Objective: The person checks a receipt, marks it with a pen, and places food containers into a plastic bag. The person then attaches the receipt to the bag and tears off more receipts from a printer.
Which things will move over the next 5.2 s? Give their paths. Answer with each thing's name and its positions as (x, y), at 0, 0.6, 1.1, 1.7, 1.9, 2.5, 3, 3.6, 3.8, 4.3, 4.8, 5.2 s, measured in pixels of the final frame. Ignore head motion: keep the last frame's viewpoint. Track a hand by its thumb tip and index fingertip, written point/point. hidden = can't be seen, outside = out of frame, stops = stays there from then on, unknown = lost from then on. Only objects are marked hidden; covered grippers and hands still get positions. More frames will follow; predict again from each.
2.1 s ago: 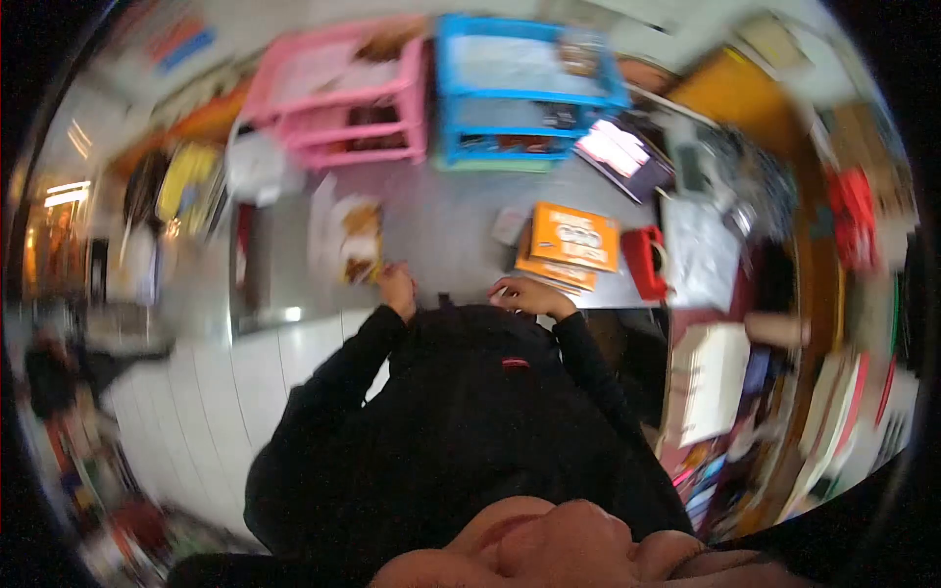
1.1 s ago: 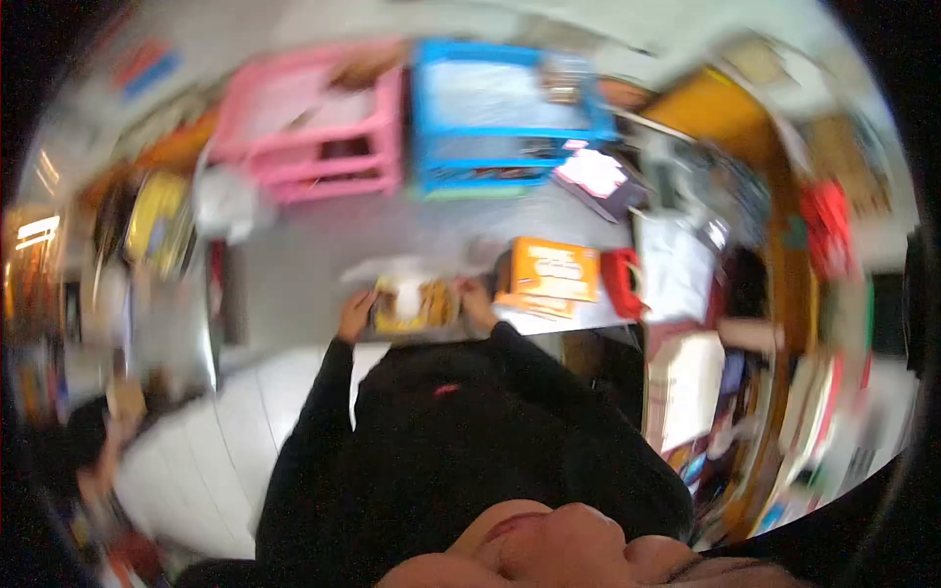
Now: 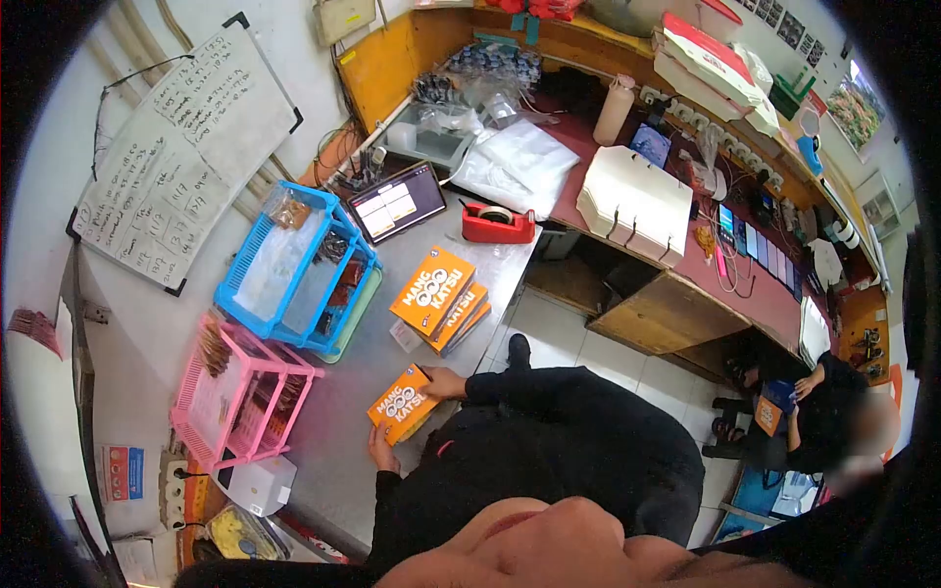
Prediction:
orange Mang Katsu food box: (403, 404) (406, 407) (410, 413) (413, 406) (412, 399) (388, 387) (420, 264) (373, 322) (382, 367) (396, 402) (404, 384) (404, 384)
white paper receipt: (404, 335) (404, 335) (404, 335) (404, 335) (404, 335) (404, 335) (404, 335) (404, 335) (404, 335) (404, 335) (407, 336) (406, 282)
left hand: (382, 425)/(380, 418) (382, 419)/(392, 415) (423, 438)/(405, 402) (431, 429)/(416, 401) (430, 422)/(391, 390) (411, 407)/(360, 393) (437, 301)/(373, 276) (407, 334)/(329, 325) (396, 381)/(362, 346) (419, 418)/(378, 390) (401, 333)/(402, 324) (417, 298)/(395, 277)
right hand: (418, 392)/(415, 373) (420, 385)/(425, 383) (437, 409)/(396, 396) (444, 415)/(411, 402) (439, 407)/(407, 398) (513, 202)/(511, 206) (545, 225)/(556, 221) (414, 323)/(443, 317) (405, 357)/(431, 353) (475, 377)/(477, 371) (529, 321)/(532, 322) (532, 233)/(533, 234)

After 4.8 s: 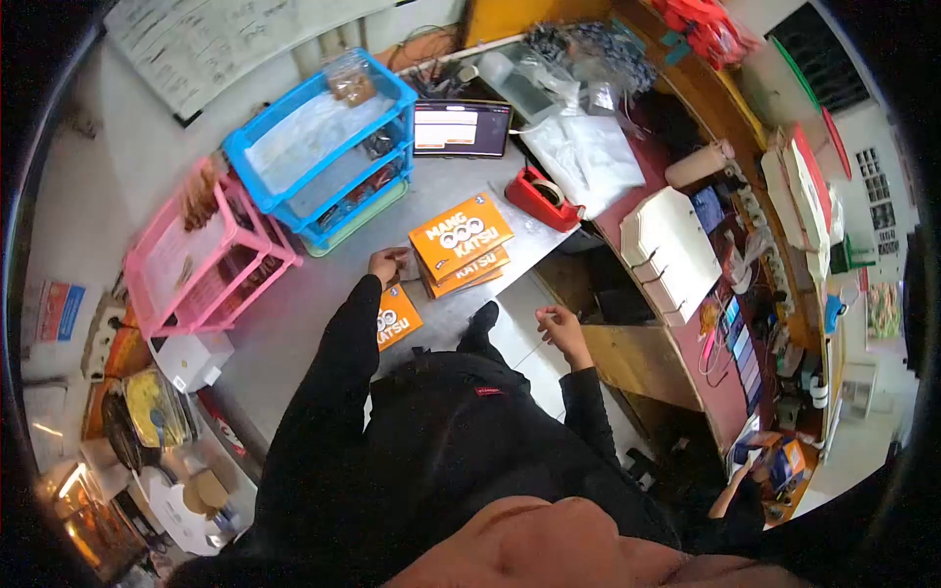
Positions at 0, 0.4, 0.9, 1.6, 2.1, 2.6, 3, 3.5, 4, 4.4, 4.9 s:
orange Mang Katsu food box: (394, 316) (394, 316) (394, 316) (394, 316) (394, 316) (394, 316) (394, 316) (389, 324) (454, 253) (452, 243) (450, 232)
orange Mang Katsu food box: (460, 235) (460, 235) (460, 235) (460, 235) (460, 235) (460, 258) (457, 260) (429, 187) stops
orange Mang Katsu food box: (472, 266) (472, 266) (472, 266) (472, 266) (472, 266) (479, 276) (485, 278) (458, 205) stops
orange Mang Katsu food box: (472, 281) (472, 281) (472, 281) hidden hidden (481, 282) (487, 286) (454, 218) hidden hidden hidden
white paper receipt: (406, 265) (444, 217) (472, 239) (470, 241) (470, 242) (465, 263) (462, 264) (437, 187) stops
left hand: (403, 259)/(406, 250) (447, 240)/(434, 206) (484, 268)/(473, 237) (485, 269)/(459, 226) (487, 277)/(450, 220) (444, 251)/(405, 241) (423, 250)/(449, 258) (401, 339)/(378, 286) (498, 277)/(501, 235) (595, 153)/(593, 152) (568, 161)/(567, 158)
right hand: (539, 314)/(539, 315) (580, 232)/(579, 232) (571, 197)/(575, 203) (549, 230)/(551, 229) (494, 242)/(518, 219) (484, 250)/(482, 231) (529, 259)/(491, 258) (477, 216)/(465, 226) (563, 267)/(557, 266) (611, 262)/(604, 262) (615, 175)/(616, 171)

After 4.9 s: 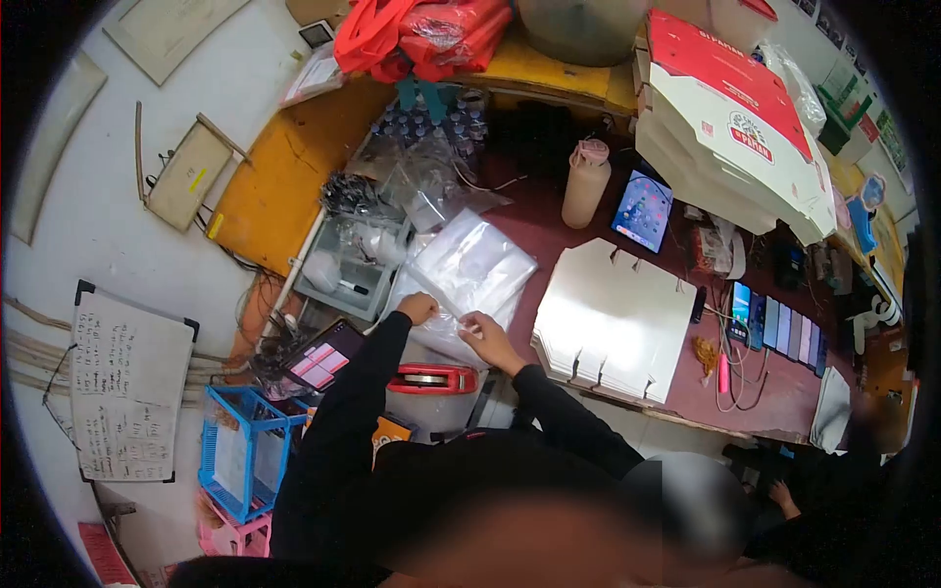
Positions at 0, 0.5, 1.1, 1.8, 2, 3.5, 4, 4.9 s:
clear plastic bag: (468, 268) (465, 262) (393, 294) (424, 479) (402, 494) (391, 524) (427, 526) (484, 495)
left hand: (435, 316)/(435, 311) (434, 284)/(433, 285) (345, 278)/(357, 260) (359, 525)/(368, 458) (360, 513)/(356, 490) (348, 499)/(338, 492) (411, 484)/(403, 475) (452, 453)/(447, 442)
right hand: (461, 334)/(465, 320) (438, 331)/(446, 289) (478, 286)/(508, 242) (491, 438)/(514, 400) (460, 477)/(492, 445) (451, 547)/(458, 542) (388, 577)/(398, 578) (539, 554)/(524, 560)

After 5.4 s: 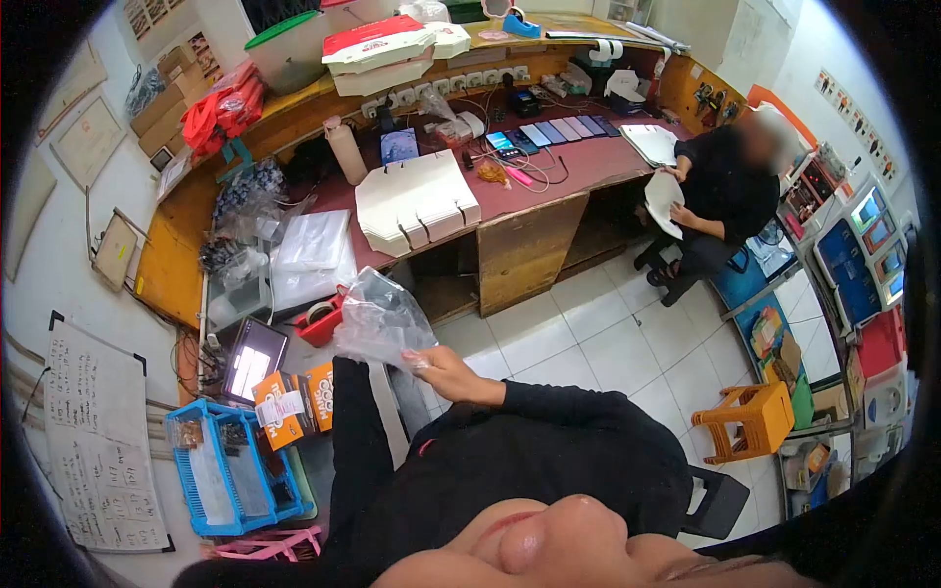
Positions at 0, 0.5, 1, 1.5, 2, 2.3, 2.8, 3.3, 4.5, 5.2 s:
orange Mang Katsu food box: (279, 409) (279, 409) (279, 409) (279, 409) (279, 409) (279, 409) (279, 409) (279, 409) (318, 491) (329, 492)
orange Mang Katsu food box: (301, 406) (301, 406) (301, 406) (301, 406) (301, 406) (301, 406) (301, 406) (301, 406) (301, 406) (286, 417)
white paper receipt: (279, 409) (279, 409) (279, 409) (279, 409) (279, 409) (279, 409) (279, 409) (279, 409) (320, 494) (332, 490)
clear plastic bag: (379, 320) (378, 339) (382, 328) (346, 350) (346, 352) (321, 321) (367, 340) (335, 439) (383, 458) (378, 453)
left hand: (346, 324)/(337, 320) (295, 320)/(286, 322) (315, 358)/(312, 348) (324, 442)/(318, 418) (326, 415)/(302, 400) (298, 392)/(270, 370) (341, 412)/(334, 395) (341, 500)/(320, 491) (423, 500)/(391, 502) (415, 489)/(373, 506)
right hand: (406, 355)/(421, 374) (441, 335)/(454, 290) (434, 261)/(418, 240) (383, 248)/(350, 229) (388, 276)/(378, 268) (379, 253)/(361, 242) (408, 285)/(399, 285) (349, 378)/(335, 373) (327, 486)/(298, 513) (298, 425)/(259, 435)

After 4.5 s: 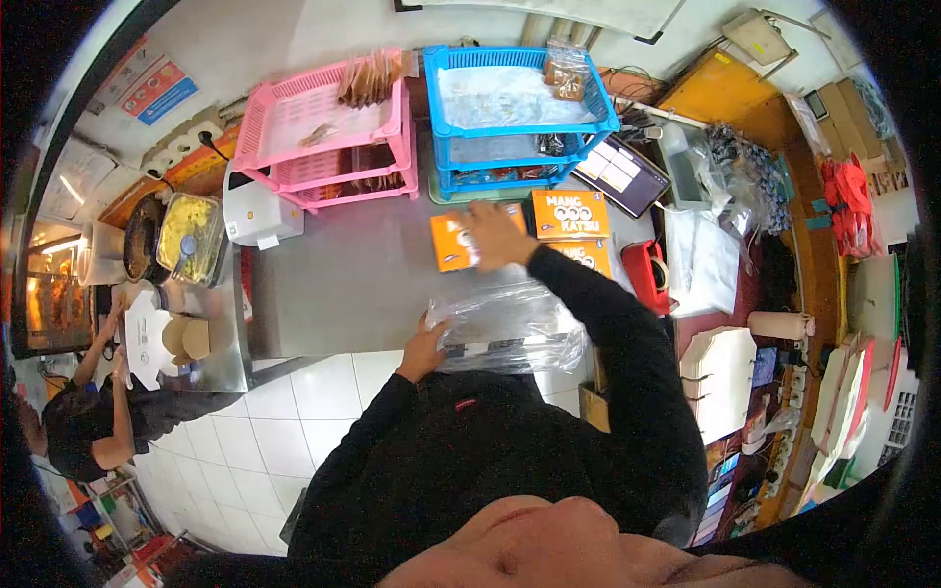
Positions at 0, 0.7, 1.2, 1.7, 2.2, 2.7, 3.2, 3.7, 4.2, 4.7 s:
orange Mang Katsu food box: (582, 259) (582, 259) (582, 259) (573, 264) (550, 266) (486, 318) (490, 320) (490, 320) hidden hidden
orange Mang Katsu food box: (569, 213) (567, 214) (503, 321) (498, 319) (498, 319) hidden hidden hidden hidden hidden
orange Mang Katsu food box: hidden hidden (564, 214) (564, 214) (564, 214) (564, 214) (553, 220) (512, 301) (494, 327) (497, 328)
clear plastic bag: (503, 323) (512, 324) (487, 321) (495, 327) (496, 327) (493, 325) (503, 329) (493, 341) (504, 319) (479, 328)
left hand: (444, 353)/(448, 318) (461, 354)/(447, 297) (446, 357)/(427, 299) (446, 362)/(427, 301) (453, 358)/(439, 291) (447, 365)/(434, 299) (470, 362)/(452, 295) (466, 338)/(467, 287) (490, 348)/(501, 293) (453, 363)/(443, 300)
right hand: (485, 259)/(456, 212) (562, 239)/(559, 185) (497, 340)/(487, 292) (569, 282)/(564, 247) (553, 297)/(565, 243) (507, 333)/(497, 289) (559, 229)/(556, 198) (525, 352)/(544, 277) (511, 369)/(504, 303) (480, 261)/(455, 211)

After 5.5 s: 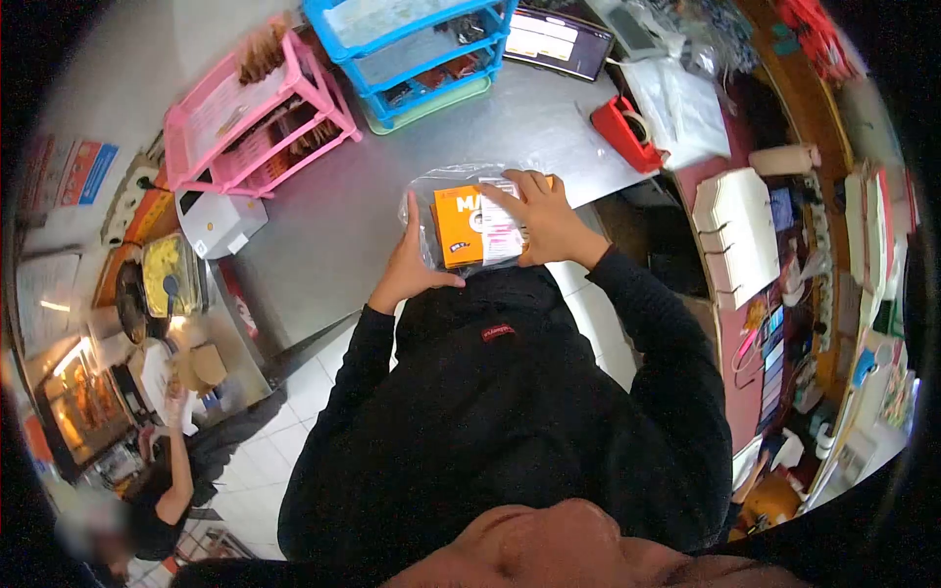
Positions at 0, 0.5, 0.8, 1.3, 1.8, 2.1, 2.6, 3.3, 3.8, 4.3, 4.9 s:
clear plastic bag: (473, 220) (486, 226) (486, 229) (472, 232) (475, 230) (473, 228) (484, 228) (466, 197) stops
right hand: (523, 253)/(489, 183) (564, 244)/(565, 250) (531, 263)/(539, 272) (516, 271)/(530, 272) (560, 256)/(561, 255) (579, 220)/(579, 216) (555, 210)/(556, 207) (609, 180)/(595, 175) (719, 371)/(717, 369) (749, 387)/(742, 385) (784, 433)/(783, 431)

